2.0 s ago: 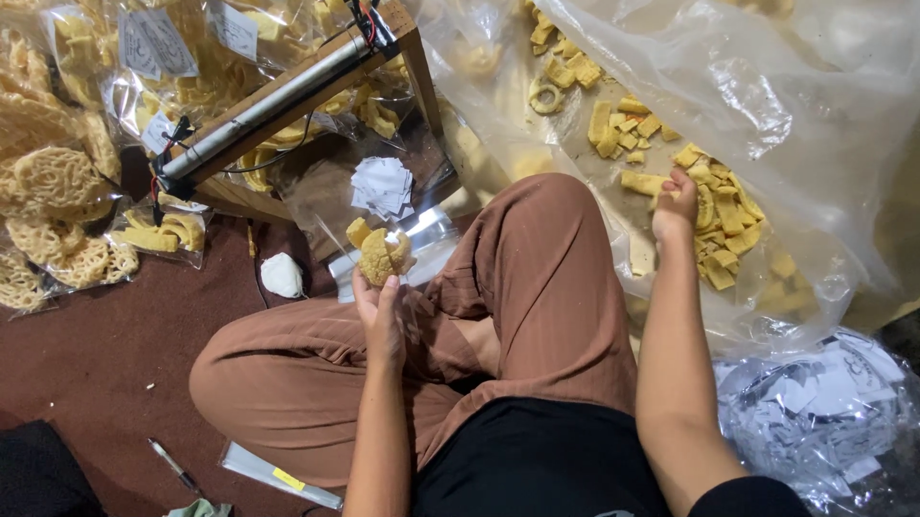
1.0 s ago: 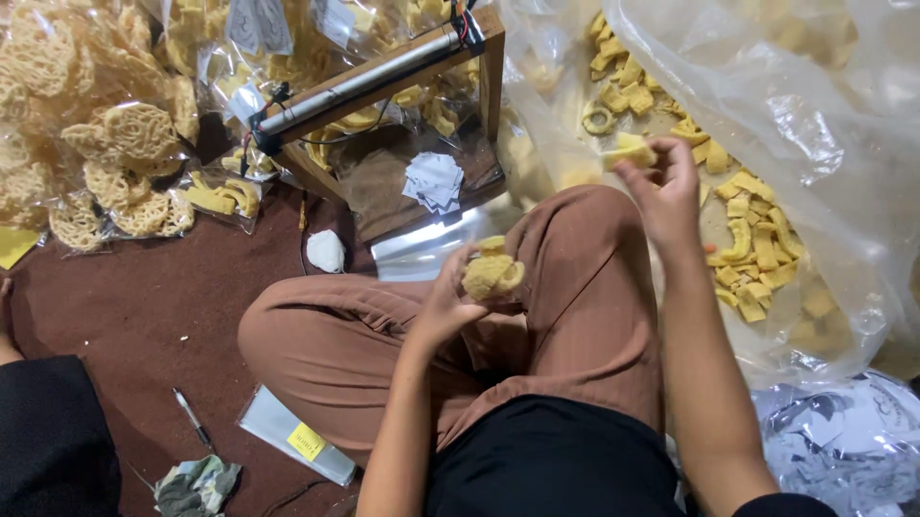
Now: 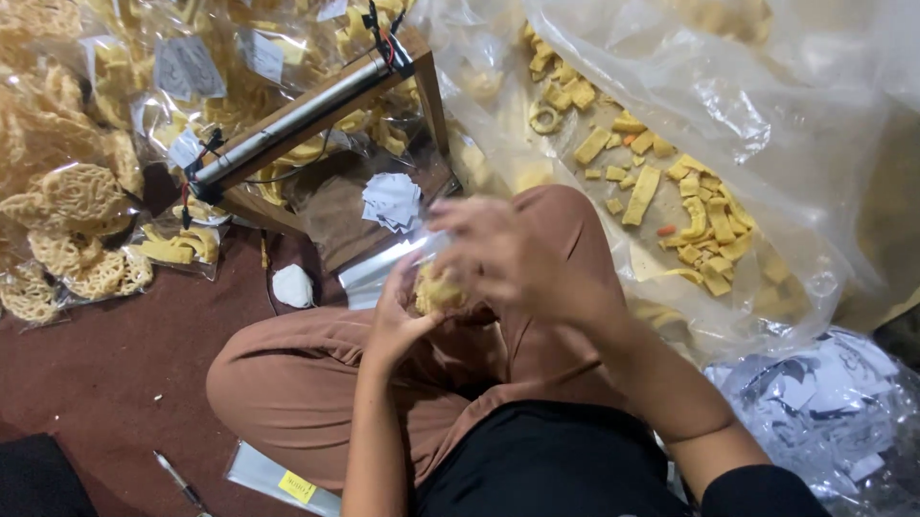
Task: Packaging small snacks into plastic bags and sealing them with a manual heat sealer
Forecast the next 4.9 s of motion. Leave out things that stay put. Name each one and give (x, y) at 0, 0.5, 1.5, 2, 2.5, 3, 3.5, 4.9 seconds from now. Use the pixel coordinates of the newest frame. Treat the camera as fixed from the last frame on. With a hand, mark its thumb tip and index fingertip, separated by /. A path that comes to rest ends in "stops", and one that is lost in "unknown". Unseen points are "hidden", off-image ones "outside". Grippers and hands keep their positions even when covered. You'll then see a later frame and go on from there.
clear bag of yellow snacks: (436, 287) (426, 274) (407, 269) (409, 266) (415, 264) (413, 263) (408, 270) (418, 269)
small yellow snack piece: hidden hidden hidden hidden hidden (571, 152) (420, 221) hidden
left hand: (451, 316)/(418, 248) (445, 300)/(408, 248) (427, 287)/(380, 244) (427, 286)/(378, 244) (434, 283)/(386, 245) (433, 281)/(386, 244) (430, 288)/(375, 247) (422, 285)/(402, 246)
right hand: (453, 273)/(445, 261) (599, 201)/(600, 187) (425, 223)/(406, 210) (484, 196)/(472, 173) (608, 188)/(619, 174) (547, 165)/(574, 139) (428, 235)/(427, 217) (612, 161)/(615, 144)

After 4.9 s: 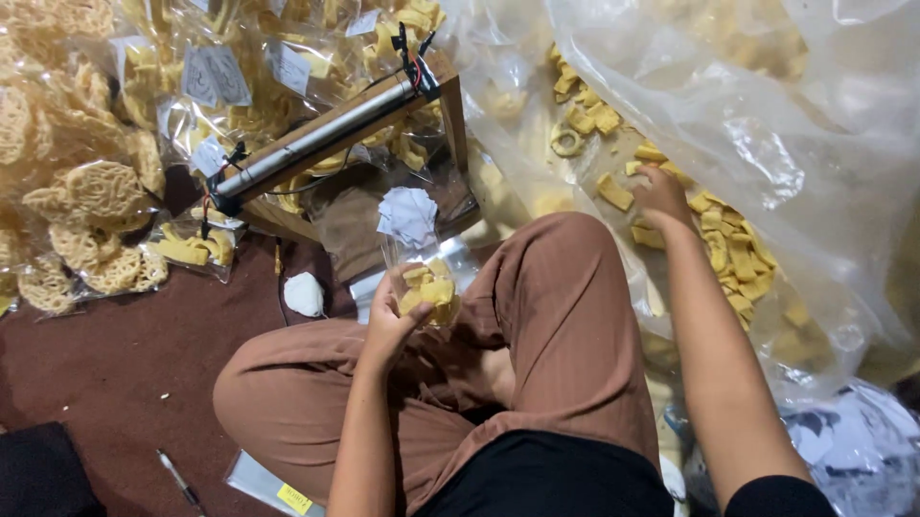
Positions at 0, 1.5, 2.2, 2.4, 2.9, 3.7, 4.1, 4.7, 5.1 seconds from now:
clear bag of yellow snacks: (428, 289) (410, 291) (336, 280) (336, 278) (341, 285) (399, 331) (415, 345) (399, 348) (414, 303)
small printed paper label: hidden hidden hidden hidden (412, 186) (443, 301) (466, 330) (396, 360) (410, 349)
handful of yellow snack pieces: (637, 169) (421, 258) hidden hidden hidden hidden hidden hidden hidden
left hand: (432, 306)/(414, 265) (434, 313)/(397, 265) (360, 301)/(324, 255) (357, 299)/(323, 255) (364, 304)/(330, 263) (411, 353)/(385, 263) (408, 378)/(374, 263) (433, 361)/(396, 266) (448, 341)/(411, 257)
right hand: (631, 184)/(635, 167) (397, 273)/(398, 244) (421, 219)/(424, 211) (429, 199)/(430, 201) (425, 205)/(431, 191) (452, 274)/(446, 273) (482, 306)/(476, 305) (417, 343)/(405, 339) (423, 337)/(413, 331)

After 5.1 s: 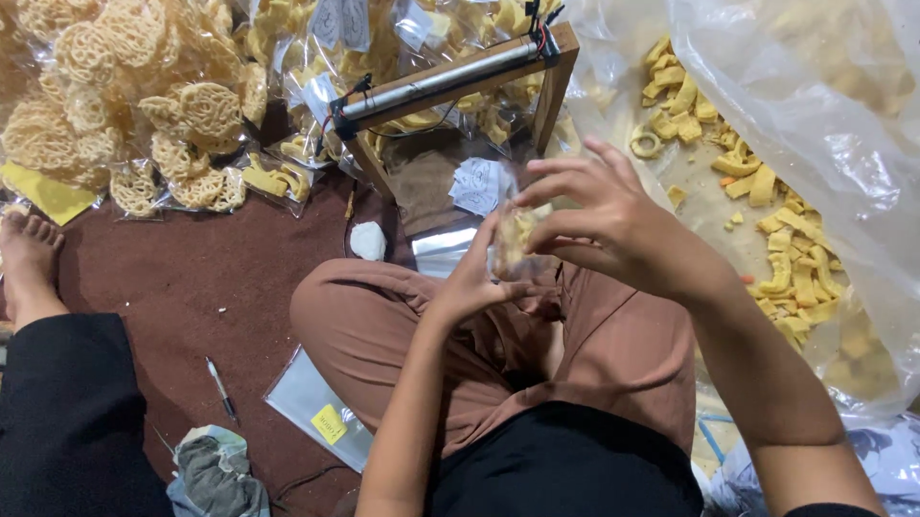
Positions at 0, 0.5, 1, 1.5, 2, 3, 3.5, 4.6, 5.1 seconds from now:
clear bag of yellow snacks: (520, 238) (513, 241) (509, 267) (511, 271) (508, 266) (489, 189) (484, 161) stops
small printed paper label: (516, 275) (515, 279) (514, 282) (517, 287) (507, 284) (490, 199) (489, 162) stops
left hand: (533, 287)/(510, 207) (506, 274)/(481, 209) (502, 283)/(500, 273) (498, 296)/(499, 288) (472, 295)/(476, 296) (436, 143)/(417, 136) (428, 100)/(410, 127) (431, 95)/(412, 122) (436, 96)/(417, 121)
right hand: (542, 258)/(533, 251) (522, 237)/(519, 223) (526, 274)/(530, 269) (537, 282)/(542, 279) (568, 279)/(569, 280) (521, 114)/(526, 120) (512, 76)/(518, 87) stops

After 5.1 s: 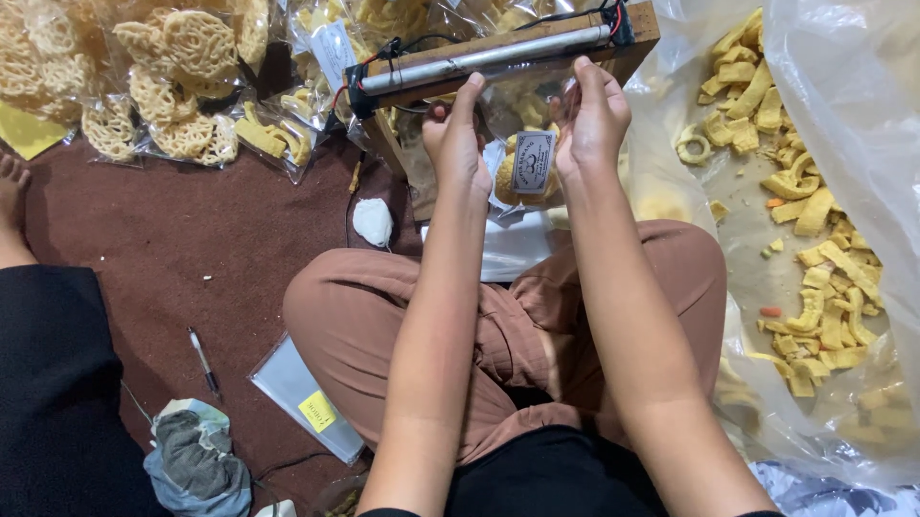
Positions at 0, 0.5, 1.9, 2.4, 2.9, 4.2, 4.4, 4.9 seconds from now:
clear bag of yellow snacks: (525, 159) (522, 161) (536, 294) (586, 276) (559, 271) hidden hidden hidden
small printed paper label: (532, 162) (528, 163) (527, 328) (571, 308) hidden hidden hidden hidden
clear plastic snack bag: hidden hidden hidden hidden hidden (500, 249) (542, 245) (539, 287)
left hand: (478, 80)/(449, 103) (472, 80)/(442, 111) (528, 273)/(469, 315) (600, 286)/(546, 227) (551, 253)/(539, 250) (532, 278)/(531, 274) (539, 274)/(546, 263) (552, 295)/(563, 279)
right hand: (579, 64)/(583, 73) (575, 62)/(578, 70) (686, 219)/(658, 241) (594, 290)/(593, 212) (563, 268)/(570, 226) (587, 265)/(583, 235) (575, 274)/(581, 235) (570, 310)/(574, 282)

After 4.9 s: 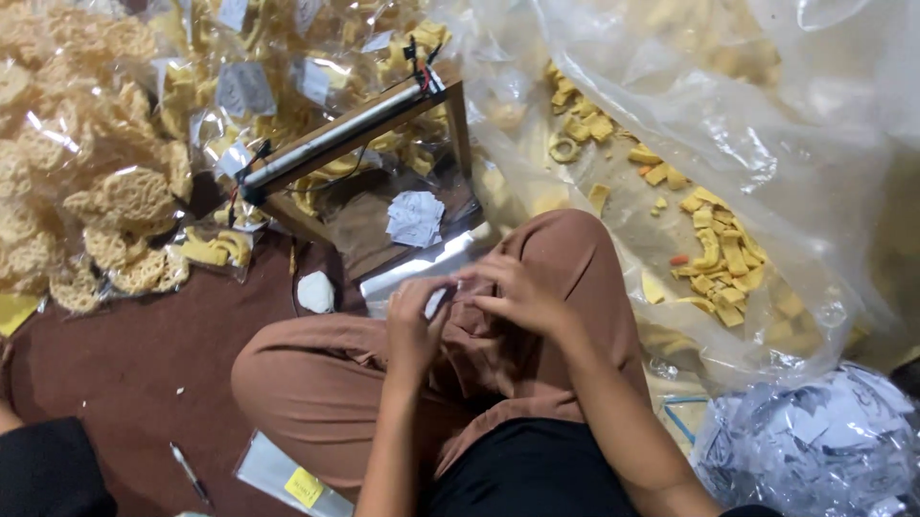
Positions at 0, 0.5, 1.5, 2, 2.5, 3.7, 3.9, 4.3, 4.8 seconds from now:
clear plastic snack bag: (448, 294) (453, 266) (348, 256) (354, 256) (465, 214) (444, 244) (435, 243) (440, 244) (449, 247)
long curved yellow snack strip: hidden hidden hidden (642, 226) (486, 213) (445, 244) (433, 244) hidden hidden
long yellow snack strip: hidden hidden hidden hidden hidden hidden (585, 161) (434, 241) (446, 247)
left hand: (451, 295)/(450, 277) (462, 273)/(442, 273) (342, 295)/(341, 285) (355, 293)/(350, 294) (471, 217)/(470, 196) (437, 271)/(434, 243) (425, 270)/(423, 244) (419, 274)/(423, 247) (431, 275)/(436, 259)
right hand: (466, 301)/(461, 278) (508, 251)/(510, 218) (644, 239)/(684, 211) (663, 233)/(664, 229) (505, 215)/(506, 205) (655, 256)/(652, 223) (591, 198)/(599, 157) (447, 227)/(449, 219) (464, 200)/(455, 198)

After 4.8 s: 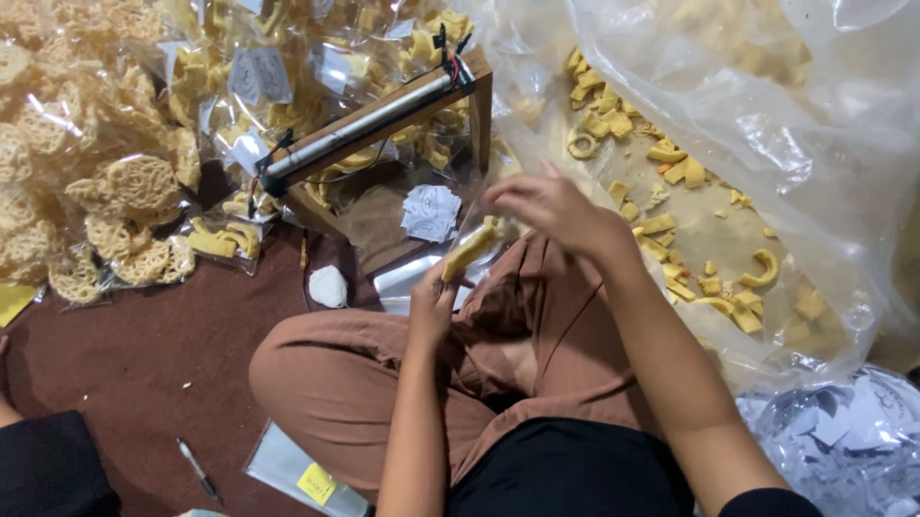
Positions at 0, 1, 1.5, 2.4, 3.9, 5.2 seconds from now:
hook-shaped yellow snack piece: hidden (572, 125) (495, 242) hidden hidden hidden
left hand: (457, 274)/(463, 258) (481, 278)/(474, 259) (453, 274)/(446, 268) (467, 280)/(415, 237) (499, 287)/(471, 245) (487, 279)/(463, 247)
right hand: (505, 200)/(494, 197) (599, 138)/(613, 122) (524, 245)/(520, 227) (478, 204)/(476, 201) (655, 232)/(657, 203) (641, 244)/(638, 231)

